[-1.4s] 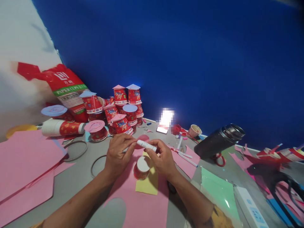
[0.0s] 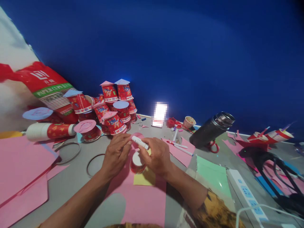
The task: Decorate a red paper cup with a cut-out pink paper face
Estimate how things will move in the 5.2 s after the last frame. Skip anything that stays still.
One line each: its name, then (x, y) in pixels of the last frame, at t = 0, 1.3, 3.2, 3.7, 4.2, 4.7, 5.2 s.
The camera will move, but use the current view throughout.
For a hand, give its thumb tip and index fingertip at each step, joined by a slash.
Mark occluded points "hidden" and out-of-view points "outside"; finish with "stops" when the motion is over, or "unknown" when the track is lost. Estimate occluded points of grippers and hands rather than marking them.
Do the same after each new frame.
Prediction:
white glue tube: (140, 142) (141, 141) (137, 139) (136, 139) (138, 139) (147, 135) (146, 145)
left hand: (130, 142)/(136, 140) (131, 138)/(136, 138) (132, 138)/(132, 138) (129, 138)/(133, 134) unknown
right hand: (139, 145)/(140, 142) (142, 142)/(143, 140) (141, 144)/(139, 143) (141, 143)/(139, 143) (141, 144)/(141, 143) (148, 137)/(148, 135) (149, 142)/(148, 141)

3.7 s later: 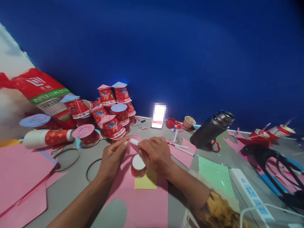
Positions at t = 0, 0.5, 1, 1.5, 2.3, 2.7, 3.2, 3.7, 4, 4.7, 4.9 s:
white glue tube: (135, 142) (137, 142) (146, 138) (146, 148) hidden hidden (145, 151) stops
round pink paper face: (134, 143) (133, 142) (133, 142) (132, 144) (142, 157) (141, 161) stops
red paper cup: (139, 165) (139, 165) (139, 165) (139, 165) (139, 165) (139, 165) (139, 165) (143, 170) stops
right hand: (140, 146)/(139, 147) (140, 147)/(141, 146) (148, 140)/(147, 138) (149, 144)/(148, 144) (144, 150)/(145, 149) (143, 155)/(145, 154) (141, 156)/(142, 153) (143, 162)/(142, 151) (141, 172)/(139, 155) (143, 173)/(139, 153) (143, 174)/(138, 154)

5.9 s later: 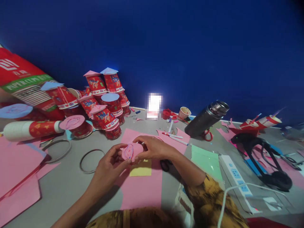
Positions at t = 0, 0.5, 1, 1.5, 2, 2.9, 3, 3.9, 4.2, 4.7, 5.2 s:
left hand: (131, 158)/(126, 147) (131, 158)/(128, 147) (131, 157)/(128, 147) (131, 157)/(130, 147) (127, 149)/(123, 157) (130, 155)/(125, 158) (130, 155)/(124, 158) (131, 156)/(126, 158) (131, 155)/(126, 158) (131, 154)/(125, 150) (132, 154)/(128, 149)
right hand: (133, 162)/(132, 145) (133, 162)/(131, 145) (136, 154)/(133, 140) (135, 157)/(135, 144) (135, 158)/(135, 145) (135, 157)/(136, 144) (137, 154)/(138, 141) (134, 157)/(137, 145) (139, 140)/(139, 143) (138, 141)/(138, 138) (138, 146)/(133, 145)

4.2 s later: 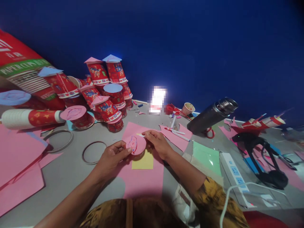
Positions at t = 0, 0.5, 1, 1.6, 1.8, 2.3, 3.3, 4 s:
round pink paper face: (136, 145) (136, 144) (136, 145) (137, 145) (131, 143) (123, 144) (113, 121) (78, 133)
red paper cup: (137, 155) (137, 154) (137, 156) (138, 154) (138, 151) (135, 149) (119, 138) (90, 147)
left hand: (135, 149)/(129, 152) (134, 148)/(128, 144) (135, 148)/(130, 142) (144, 154)/(129, 131) (138, 155)/(128, 130) (132, 158)/(124, 127) (111, 138)/(122, 132) (92, 143)/(82, 143)
right hand: (142, 134)/(142, 137) (142, 135)/(141, 132) (141, 140)/(136, 138) (148, 133)/(146, 134) (149, 133)/(147, 135) (145, 143)/(142, 147) (132, 173)/(130, 171) (130, 173)/(131, 171)

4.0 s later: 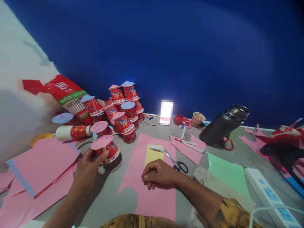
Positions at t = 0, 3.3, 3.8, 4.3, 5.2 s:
round pink paper face: (102, 142) (119, 100) stops
red paper cup: (110, 155) (128, 106) stops
right hand: (142, 181)/(143, 180) (144, 180)/(141, 179) (144, 181)/(144, 180) (142, 182)/(143, 182) (156, 153)/(156, 148)

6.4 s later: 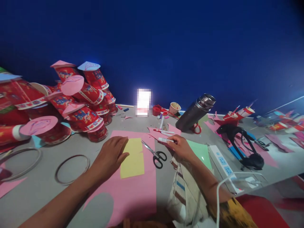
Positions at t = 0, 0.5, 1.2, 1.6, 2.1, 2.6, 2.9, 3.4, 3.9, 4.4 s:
white glue tube: (165, 140) (163, 143) (181, 131) (180, 132) (174, 135) (166, 128) (164, 127) (164, 127) hidden hidden
pink paper offcut: (166, 134) (166, 134) (166, 134) (166, 134) (166, 134) (166, 134) (166, 134) (163, 135) (173, 124) (178, 128)
small yellow paper: (133, 158) (133, 158) (133, 158) (133, 158) (133, 158) (133, 158) (133, 158) (133, 158) (133, 158) (134, 132)
left hand: (127, 150)/(129, 140) (126, 150)/(129, 142) (126, 146)/(128, 142) (125, 143)/(127, 143) (125, 144)/(127, 143) (125, 147)/(128, 143) (125, 146)/(128, 144) (124, 146)/(128, 145) (123, 142)/(126, 138) (124, 120)/(128, 118)
right hand: (168, 140)/(166, 140) (166, 146)/(165, 142) (181, 132)/(179, 132) (181, 132)/(180, 134) (174, 137)/(175, 132) (166, 131)/(168, 128) (167, 143)/(167, 143) (167, 145)/(166, 145) (174, 133)/(174, 135) (188, 134)/(188, 136)

